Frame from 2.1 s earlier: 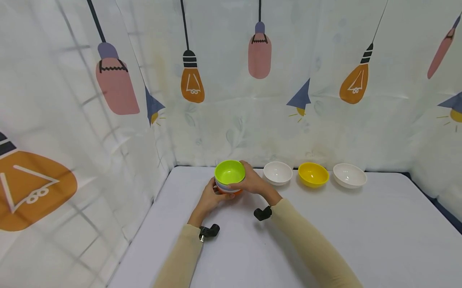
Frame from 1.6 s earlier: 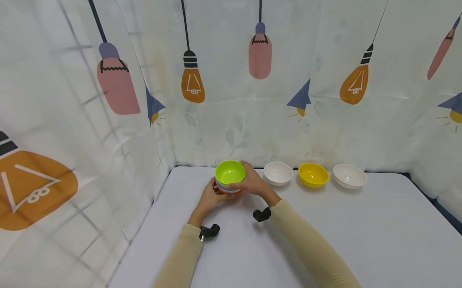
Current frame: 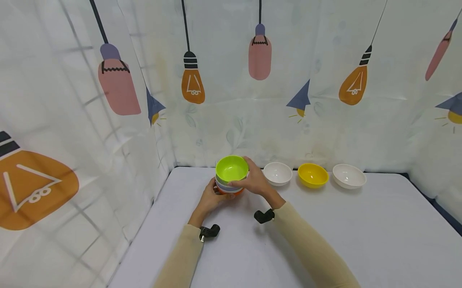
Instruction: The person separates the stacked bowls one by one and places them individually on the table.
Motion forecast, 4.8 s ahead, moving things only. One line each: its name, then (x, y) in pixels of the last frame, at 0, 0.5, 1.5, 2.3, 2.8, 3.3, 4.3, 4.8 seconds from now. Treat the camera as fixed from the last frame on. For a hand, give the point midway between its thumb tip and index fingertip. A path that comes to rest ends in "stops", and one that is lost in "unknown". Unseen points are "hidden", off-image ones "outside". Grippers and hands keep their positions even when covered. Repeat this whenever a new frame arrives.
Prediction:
green bowl: (232, 170) (239, 167) (267, 176) (290, 192) (310, 198) (326, 200) (351, 202) (360, 203)
right hand: (225, 172) (234, 169) (263, 177) (287, 193) (305, 200) (323, 203) (351, 203) (362, 205)

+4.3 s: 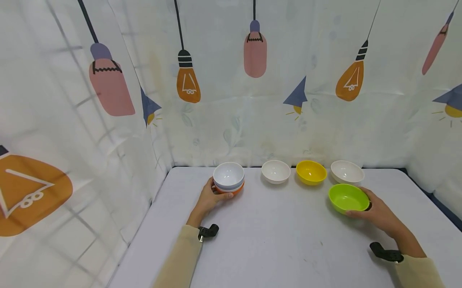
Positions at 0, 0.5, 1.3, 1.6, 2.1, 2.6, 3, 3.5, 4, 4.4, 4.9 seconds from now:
green bowl: (349, 199) (358, 200) (363, 200) stops
right hand: (349, 200) (360, 201) (366, 202) (366, 202) (367, 201) (360, 184) (302, 188) (242, 184) (226, 177) (221, 177) (220, 177)

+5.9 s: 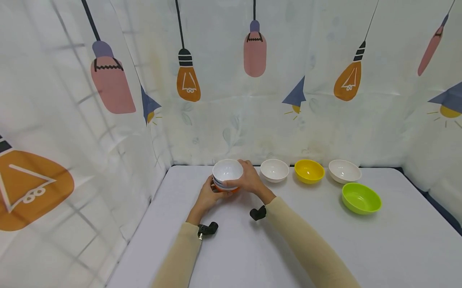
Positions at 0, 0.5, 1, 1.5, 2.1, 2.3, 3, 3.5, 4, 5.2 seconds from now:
white bowl: (228, 171) (232, 166) (244, 167) (259, 179) (289, 201) (298, 201) (317, 198) stops
right hand: (222, 173) (225, 169) (238, 168) (252, 181) (285, 202) (294, 203) (311, 200) (316, 200) (316, 200) (317, 195)

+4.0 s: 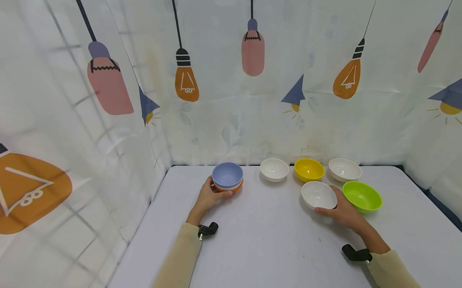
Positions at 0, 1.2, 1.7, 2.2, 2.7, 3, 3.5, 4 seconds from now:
right hand: (316, 199) (317, 194) (295, 187) (255, 185) (237, 178) (232, 177) (228, 176) (226, 175)

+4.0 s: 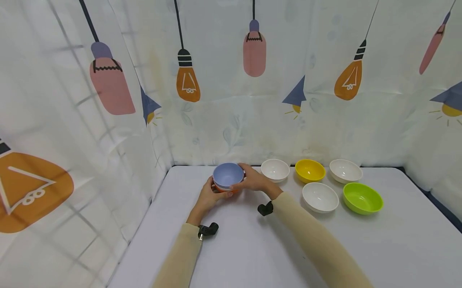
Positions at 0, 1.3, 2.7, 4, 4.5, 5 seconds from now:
blue bowl: (228, 175) (229, 175) (245, 167) (271, 196) (277, 196) (278, 195)
right hand: (227, 176) (226, 176) (241, 169) (267, 198) (274, 199) (276, 198)

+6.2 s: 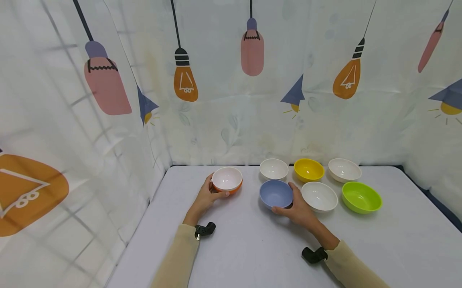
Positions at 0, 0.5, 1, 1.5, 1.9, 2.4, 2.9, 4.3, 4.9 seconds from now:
right hand: (275, 196) (276, 193) (270, 190) (245, 184) (235, 181) (229, 181) (225, 181) stops

